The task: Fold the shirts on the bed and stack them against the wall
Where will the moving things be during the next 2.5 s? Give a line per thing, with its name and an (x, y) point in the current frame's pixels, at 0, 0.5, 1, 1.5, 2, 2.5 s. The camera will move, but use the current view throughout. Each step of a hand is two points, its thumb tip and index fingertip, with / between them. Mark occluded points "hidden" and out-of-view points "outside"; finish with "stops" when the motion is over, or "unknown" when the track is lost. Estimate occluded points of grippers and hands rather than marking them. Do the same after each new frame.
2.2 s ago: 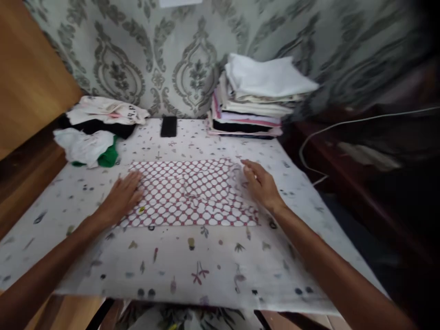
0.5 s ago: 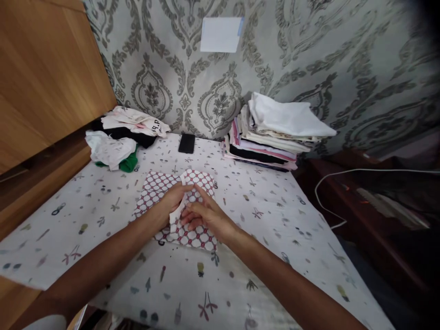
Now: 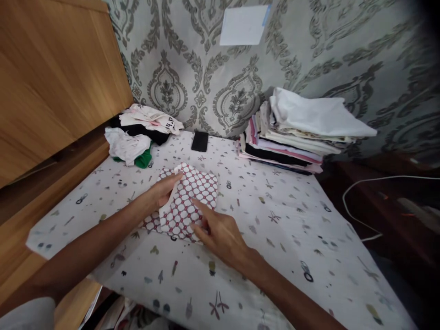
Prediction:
left hand: (188, 176)/(192, 178) (176, 184)/(177, 174) (170, 195)/(179, 177) (175, 180)/(180, 165) (190, 191)/(193, 179) (197, 174)/(201, 165)
right hand: (193, 223)/(190, 201) (173, 238)/(166, 224) (186, 227)/(173, 221) (193, 200)/(183, 188) (184, 210)/(187, 193) (184, 236)/(180, 217)

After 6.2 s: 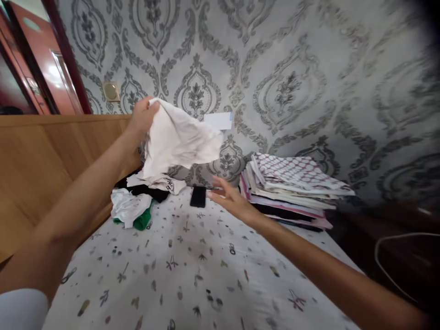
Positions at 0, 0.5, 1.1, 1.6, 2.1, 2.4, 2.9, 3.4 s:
white T-shirt with black ENUS print: (179, 139) (217, 281) (227, 272) (257, 301) (237, 272) (241, 320) (235, 311) outside
left hand: (155, 107)/(155, 113) (196, 240)/(196, 237) (192, 239)/(195, 238) (155, 190)/(155, 186) (227, 144)/(235, 142) (243, 239)/(256, 223) (162, 310)/(150, 309) outside/(168, 303)
right hand: (207, 191)/(208, 178) (249, 290)/(254, 304) (273, 255)/(271, 260) unknown

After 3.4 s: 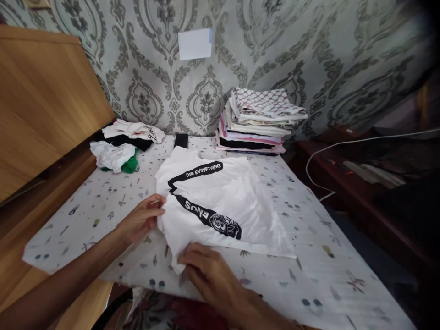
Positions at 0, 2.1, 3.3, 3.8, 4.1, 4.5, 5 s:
white T-shirt with black ENUS print: (213, 202) (175, 199) (184, 195) (183, 191) (177, 206) (184, 212) (183, 214)
left hand: (167, 210)/(162, 202) (215, 260)/(213, 254) (144, 170)/(139, 168) (140, 193)/(130, 195) (125, 215)/(120, 217) (175, 200)/(181, 192) (145, 189)/(141, 179)
right hand: (191, 266)/(174, 268) (218, 153)/(218, 152) (221, 156)/(223, 155) (235, 237)/(222, 227) (255, 270)/(252, 275) (214, 190)/(210, 194) (202, 151)/(198, 145)

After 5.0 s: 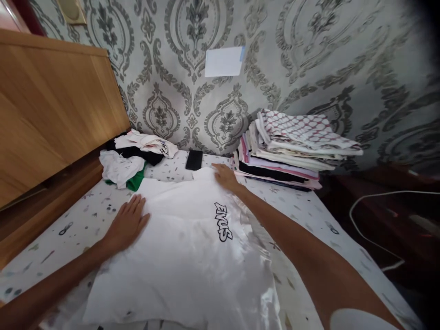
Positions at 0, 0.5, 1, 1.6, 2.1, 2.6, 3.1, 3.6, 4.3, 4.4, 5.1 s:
white T-shirt with black ENUS print: (186, 252) (190, 239) (189, 238) (187, 237) (187, 240) (188, 246) (188, 238) (185, 245) (188, 252) (187, 255) (190, 247)
left hand: (146, 214)/(143, 199) (198, 174)/(200, 168) (195, 173)/(199, 173) (194, 171)/(200, 170) (198, 172)/(203, 166) (236, 199)/(242, 203) (230, 177)/(233, 178) (244, 218)/(236, 200) (267, 265)/(264, 261) (263, 265)/(266, 264) (268, 276)/(270, 269)
right hand: (216, 174)/(212, 165) (216, 178)/(208, 167) (222, 174)/(218, 174) (222, 168)/(220, 167) (223, 166)/(216, 160) (253, 202)/(252, 206) (251, 199)/(250, 201) (264, 228)/(263, 231) outside outside outside

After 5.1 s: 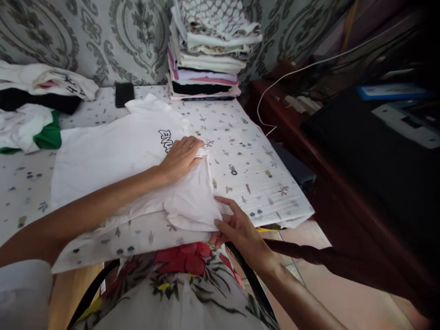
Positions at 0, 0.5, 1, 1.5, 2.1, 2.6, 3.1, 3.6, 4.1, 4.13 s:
white T-shirt with black ENUS print: (134, 165) (131, 175) (134, 177) (130, 175) (127, 166) (120, 170) (135, 173) (120, 175) (113, 173) (113, 173)
left hand: (199, 159)/(201, 155) (166, 224)/(165, 232) (162, 225)/(165, 222) (164, 256)/(175, 258) (56, 224)/(40, 241) (33, 200)/(34, 203) (46, 141)/(56, 134) (56, 138)/(66, 135) stops
right hand: (210, 219)/(212, 200) (210, 222)/(204, 222) (211, 224)/(205, 223) (193, 214)/(189, 214) (114, 225)/(109, 230) (72, 239)/(63, 246) (75, 133)/(68, 132) (60, 130)/(62, 127) (60, 133)/(58, 132) (61, 134)/(58, 132)

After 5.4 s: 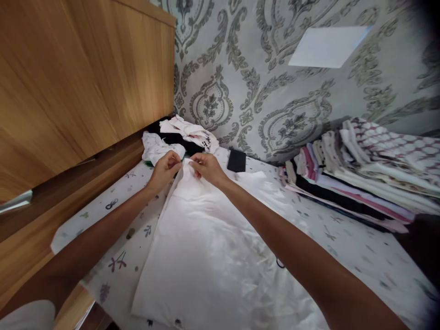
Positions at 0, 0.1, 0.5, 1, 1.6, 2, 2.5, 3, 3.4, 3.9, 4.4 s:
white T-shirt with black ENUS print: (220, 243) (218, 242) (219, 246) (221, 240) (220, 254) (220, 255) (220, 258) (224, 259) (225, 263) (232, 260) (226, 255)
left hand: (184, 165)/(180, 164) (184, 168)/(182, 167) (183, 185)/(178, 184) (172, 187)/(169, 186) (169, 195)/(172, 191) (141, 318)/(143, 318) outside outside outside (160, 329)/(190, 315) outside
right hand: (190, 163)/(188, 165) (189, 162)/(189, 164) (188, 160)/(187, 163) (186, 165)/(186, 167) (177, 190)/(175, 188) (175, 192)/(172, 186) (172, 193)/(173, 185) (172, 191)/(174, 184) (175, 192)/(174, 185) (175, 192)/(173, 186) (178, 191)/(174, 184)

